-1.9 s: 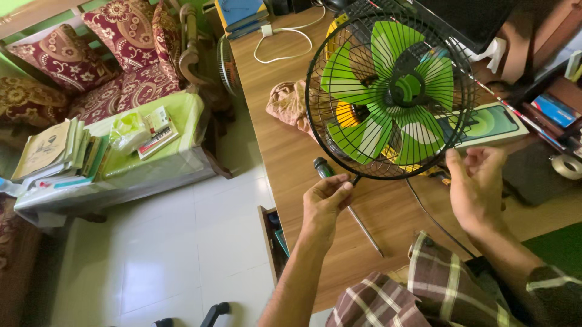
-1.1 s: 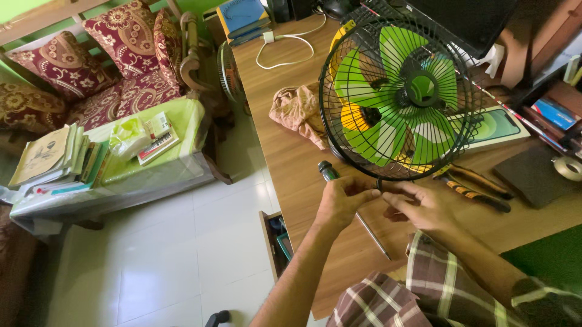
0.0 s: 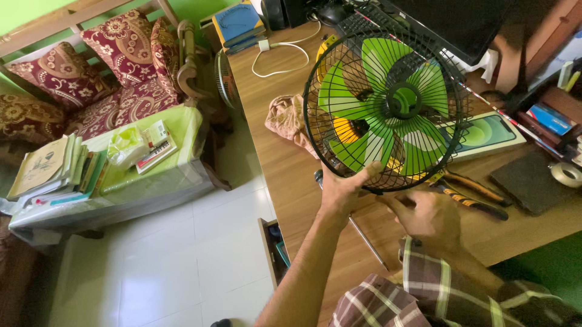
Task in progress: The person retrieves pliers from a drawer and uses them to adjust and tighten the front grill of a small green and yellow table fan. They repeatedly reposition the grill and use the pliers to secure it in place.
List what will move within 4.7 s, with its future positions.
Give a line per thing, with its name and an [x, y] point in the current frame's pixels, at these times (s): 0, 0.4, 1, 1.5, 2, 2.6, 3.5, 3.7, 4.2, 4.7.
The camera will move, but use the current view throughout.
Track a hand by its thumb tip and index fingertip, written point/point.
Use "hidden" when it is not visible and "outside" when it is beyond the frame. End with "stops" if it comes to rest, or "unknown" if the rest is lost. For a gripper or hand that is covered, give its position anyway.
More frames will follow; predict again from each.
green and yellow table fan with black wire grill: [385, 107] [388, 107] [389, 108] [383, 110] [386, 108] [385, 109] [393, 110] [395, 108] [384, 114] [397, 113]
pliers with black and orange handles: [467, 192] [467, 192] [467, 192] [467, 192] [467, 192] [467, 192] [465, 190] [476, 196] [518, 247] [440, 251]
left hand: [378, 165]/[349, 142] [373, 160]/[333, 136] [374, 149]/[335, 122] [368, 154]/[329, 126] [365, 153]/[336, 124] [359, 154]/[337, 134] [352, 171]/[337, 157] [353, 169]/[340, 160] [343, 149]/[318, 139] [370, 138]/[352, 119]
right hand: [383, 200]/[390, 202] [394, 195]/[380, 201] [424, 163]/[387, 193] [401, 174]/[384, 182] [401, 176]/[380, 185] [404, 178]/[385, 189] [456, 209]/[469, 175] [463, 210]/[474, 193] [500, 251]/[501, 252] [429, 243]/[408, 256]

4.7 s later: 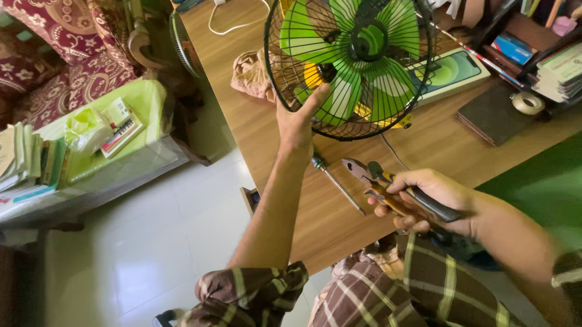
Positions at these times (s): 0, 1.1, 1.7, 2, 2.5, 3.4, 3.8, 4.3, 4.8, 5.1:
green and yellow table fan with black wire grill: [350, 59] [342, 67] [343, 61] [341, 62] [343, 66] [344, 58] [342, 49] [331, 35] [316, 22] [308, 21]
pliers with black and orange handles: [396, 189] [388, 210] [387, 192] [382, 193] [387, 208] [378, 190] [387, 186] [376, 149] [364, 98] [341, 83]
left hand: [325, 89]/[307, 72] [324, 105]/[297, 82] [324, 99]/[294, 74] [320, 103]/[290, 77] [322, 108]/[291, 79] [324, 85]/[290, 74] [321, 63]/[280, 60] [303, 0]/[287, 39] outside/[278, 3] outside
right hand: [391, 186]/[374, 202] [375, 187]/[367, 202] [379, 175]/[374, 195] [370, 187]/[372, 201] [365, 190]/[367, 211] [378, 197]/[370, 195] [374, 200]/[373, 187] [357, 148]/[356, 149] [342, 92]/[349, 89] [329, 83]/[333, 77]

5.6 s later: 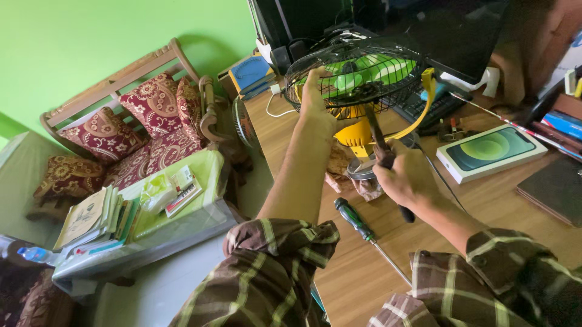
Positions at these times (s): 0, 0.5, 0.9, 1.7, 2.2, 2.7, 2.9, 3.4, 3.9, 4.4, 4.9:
green and yellow table fan with black wire grill: [356, 102] [359, 101] [351, 101] [352, 103] [354, 103] [361, 103] [366, 104] [368, 102] [375, 101] [395, 114] [399, 121]
pliers with black and orange handles: [385, 154] [383, 149] [387, 157] [380, 155] [397, 115] [382, 124] [384, 126] [415, 119] [423, 131] [454, 168] [472, 187]
left hand: [325, 67]/[330, 73] [325, 70]/[332, 75] [315, 70]/[324, 76] [315, 73]/[321, 80] [318, 73]/[327, 79] [330, 74]/[328, 103] [337, 74]/[336, 101] [339, 77]/[341, 95] [348, 90]/[342, 109] [406, 140]/[359, 143] [412, 153]/[367, 148]
right hand: [378, 160]/[383, 162] [375, 155]/[380, 157] [381, 161]/[385, 161] [374, 160]/[381, 165] [378, 111]/[395, 103] [374, 116]/[390, 106] [374, 121]/[393, 112] [387, 131]/[421, 118] [392, 147]/[435, 123] [427, 184]/[465, 168] [442, 203]/[478, 190]

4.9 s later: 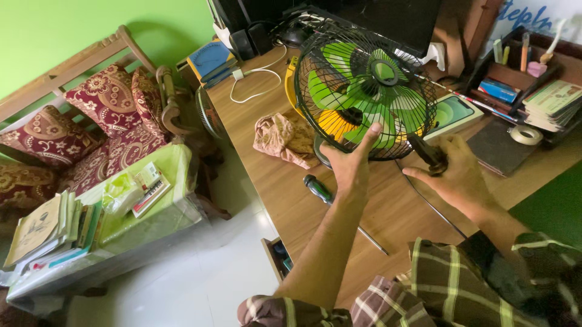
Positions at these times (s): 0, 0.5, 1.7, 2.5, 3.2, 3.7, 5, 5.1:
green and yellow table fan with black wire grill: [362, 100] [368, 103] [368, 107] [374, 108] [360, 112] [350, 113] [342, 116] [341, 116]
pliers with black and orange handles: [429, 154] [444, 166] [466, 129] [467, 133] [471, 85] [394, 129] [404, 112] [403, 110]
left hand: [376, 128]/[336, 129] [288, 70]/[286, 91] [339, 80]/[298, 83] [331, 138]/[339, 69] [347, 115]/[361, 63] [344, 101]/[370, 62] [360, 140]/[373, 66] [362, 142]/[370, 63]
right hand: [406, 171]/[435, 156] [424, 150]/[423, 158] [450, 100]/[455, 112] [449, 107]/[453, 121] [427, 94]/[460, 93] [371, 122]/[387, 77] [386, 115]/[387, 80] [383, 111]/[383, 78]

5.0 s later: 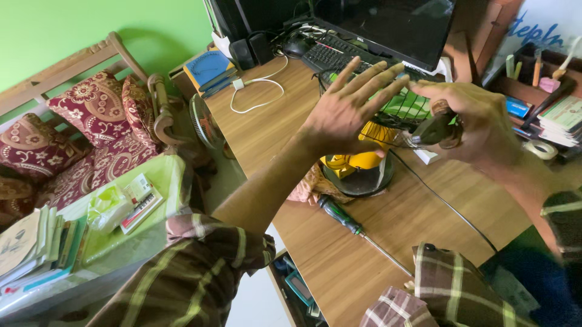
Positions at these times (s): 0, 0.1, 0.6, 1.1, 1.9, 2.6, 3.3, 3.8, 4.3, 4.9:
green and yellow table fan with black wire grill: [366, 129] [366, 129] [366, 130] [367, 131] [367, 131] [371, 129] [375, 126] stops
pliers with black and orange handles: [436, 127] [437, 126] [427, 148] [421, 142] [427, 126] [432, 128] [452, 128] [415, 193] [406, 227] [411, 187]
left hand: [382, 154]/[403, 77] [384, 157]/[403, 73] [388, 140]/[406, 81] [379, 144]/[399, 80] [369, 115]/[396, 78] [374, 129]/[399, 98] [379, 118]/[384, 109] [372, 121]/[383, 106] [365, 136]/[372, 102] [366, 146]/[401, 60]
right hand: [415, 129]/[420, 92] [413, 126]/[417, 90] [399, 142]/[413, 94] [400, 136]/[412, 94] [401, 129]/[422, 97] [413, 135]/[438, 113] [418, 129]/[459, 116] [396, 199]/[401, 186] [388, 215]/[371, 201] [394, 201]/[393, 195]

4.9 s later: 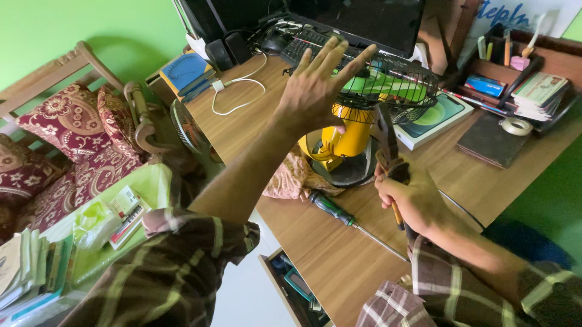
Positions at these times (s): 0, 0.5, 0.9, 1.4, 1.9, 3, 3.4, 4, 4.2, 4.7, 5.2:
pliers with black and orange handles: [394, 168] [381, 151] [389, 152] [391, 157] [404, 137] [378, 131] [386, 136] [385, 121] [375, 135] [374, 141] [393, 111]
left hand: [347, 134]/[369, 46] [350, 132]/[364, 51] [348, 131]/[360, 52] [348, 129]/[357, 51] [349, 124]/[356, 49] [345, 116]/[346, 42] [346, 117]/[345, 42] [345, 117]/[345, 44] [344, 118]/[345, 44] [344, 120]/[345, 46] [346, 117]/[345, 41]
right hand: [379, 183]/[378, 178] [368, 161]/[366, 161] [373, 157]/[374, 154] [374, 164]/[373, 161] [383, 151]/[384, 154] [371, 142]/[374, 139] [379, 140]/[381, 139] [372, 134]/[372, 131] [364, 143]/[365, 151] [366, 146]/[368, 152] [378, 124]/[382, 120]

